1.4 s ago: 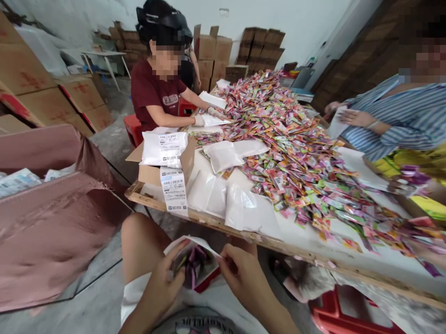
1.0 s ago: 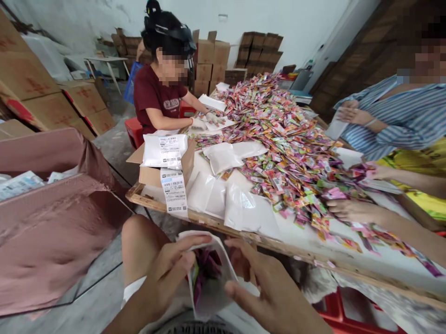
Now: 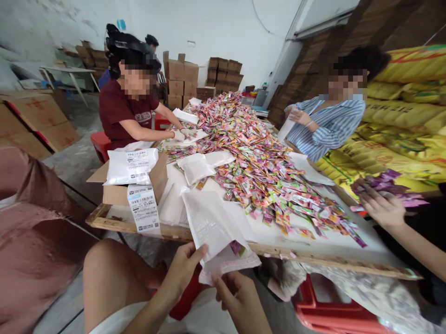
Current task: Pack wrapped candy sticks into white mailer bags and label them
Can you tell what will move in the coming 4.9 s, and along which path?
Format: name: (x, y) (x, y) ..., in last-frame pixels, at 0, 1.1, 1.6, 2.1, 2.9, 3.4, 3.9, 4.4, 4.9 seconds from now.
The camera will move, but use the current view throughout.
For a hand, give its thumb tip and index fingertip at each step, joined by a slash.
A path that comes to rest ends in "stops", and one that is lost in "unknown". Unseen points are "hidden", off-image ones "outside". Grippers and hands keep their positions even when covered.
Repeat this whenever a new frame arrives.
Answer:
white mailer bag with candy sticks: (216, 232) (204, 228) (205, 225) (204, 226) (194, 214) (207, 210) (215, 217) (203, 222) (199, 229)
left hand: (207, 243)/(212, 249) (197, 244)/(202, 240) (201, 242)/(205, 249) (186, 225)/(188, 223) (179, 212)/(183, 197) (209, 214)/(211, 210) (207, 216)/(202, 219) (180, 244)/(184, 248) (182, 228)/(174, 240)
right hand: (215, 272)/(219, 291) (202, 270)/(195, 267) (205, 265)/(193, 265) (324, 303)/(324, 294) (229, 206)/(222, 198) (233, 209)/(226, 200) (238, 213)/(230, 207) (237, 215)/(229, 214) (223, 228)/(226, 242)

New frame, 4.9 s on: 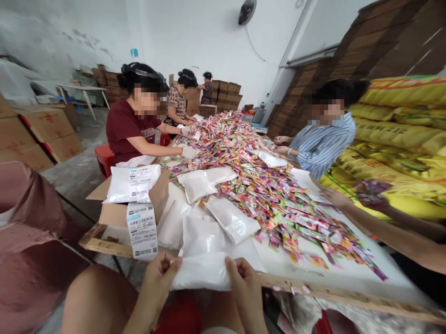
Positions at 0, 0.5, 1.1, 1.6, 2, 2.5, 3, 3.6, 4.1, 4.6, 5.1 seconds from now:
white mailer bag with candy sticks: (202, 260) (214, 286) (283, 274) (286, 270) (286, 268) (276, 253) (267, 253) stops
white mailer bag: (233, 219) (233, 219) (233, 219) (232, 211) (245, 192) (241, 195) stops
strip of shipping labels: (142, 230) (142, 230) (142, 230) (142, 230) (142, 230) (142, 230) (133, 235) (120, 252) (108, 266) (142, 261) (140, 257)
printed shipping label: hidden hidden hidden hidden hidden hidden hidden (176, 234) (181, 226) stops
left hand: (183, 255)/(174, 269) (188, 280)/(189, 290) (278, 298)/(263, 241) (239, 237)/(235, 225) (241, 194)/(241, 188) (208, 193)/(206, 184) (129, 243)/(130, 233) unknown
right hand: (228, 256)/(230, 272) (239, 298)/(229, 285) (269, 283)/(269, 303) (245, 278)/(254, 246) (268, 276)/(266, 247) (257, 280)/(257, 243) (180, 247)/(191, 218) (196, 211)/(194, 216) (173, 243)/(183, 211) (159, 292)/(146, 294) (155, 301)/(149, 301)

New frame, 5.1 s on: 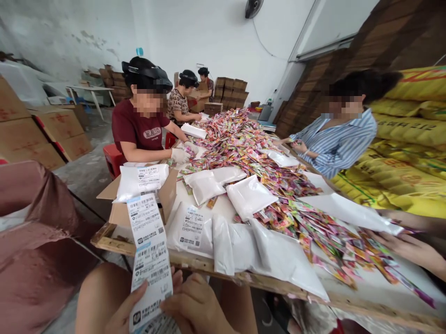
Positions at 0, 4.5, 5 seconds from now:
strip of shipping labels: (151, 260) hidden (159, 248)

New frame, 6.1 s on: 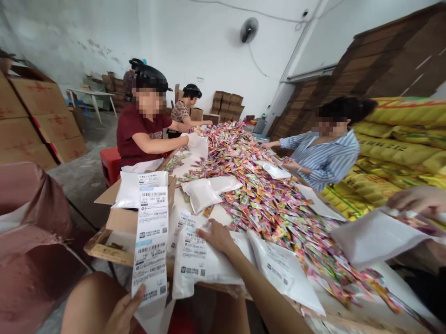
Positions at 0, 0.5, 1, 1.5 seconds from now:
white mailer bag: (181, 227) (170, 227) hidden hidden
white mailer bag: (211, 258) (163, 303) hidden hidden
strip of shipping labels: (151, 243) (135, 238) (140, 241) (145, 246)
printed shipping label: (194, 252) (202, 272) hidden hidden
left hand: (145, 284)/(144, 288) (129, 273)/(142, 275) unknown
right hand: (199, 228)/(209, 222) (202, 229)/(211, 242) unknown

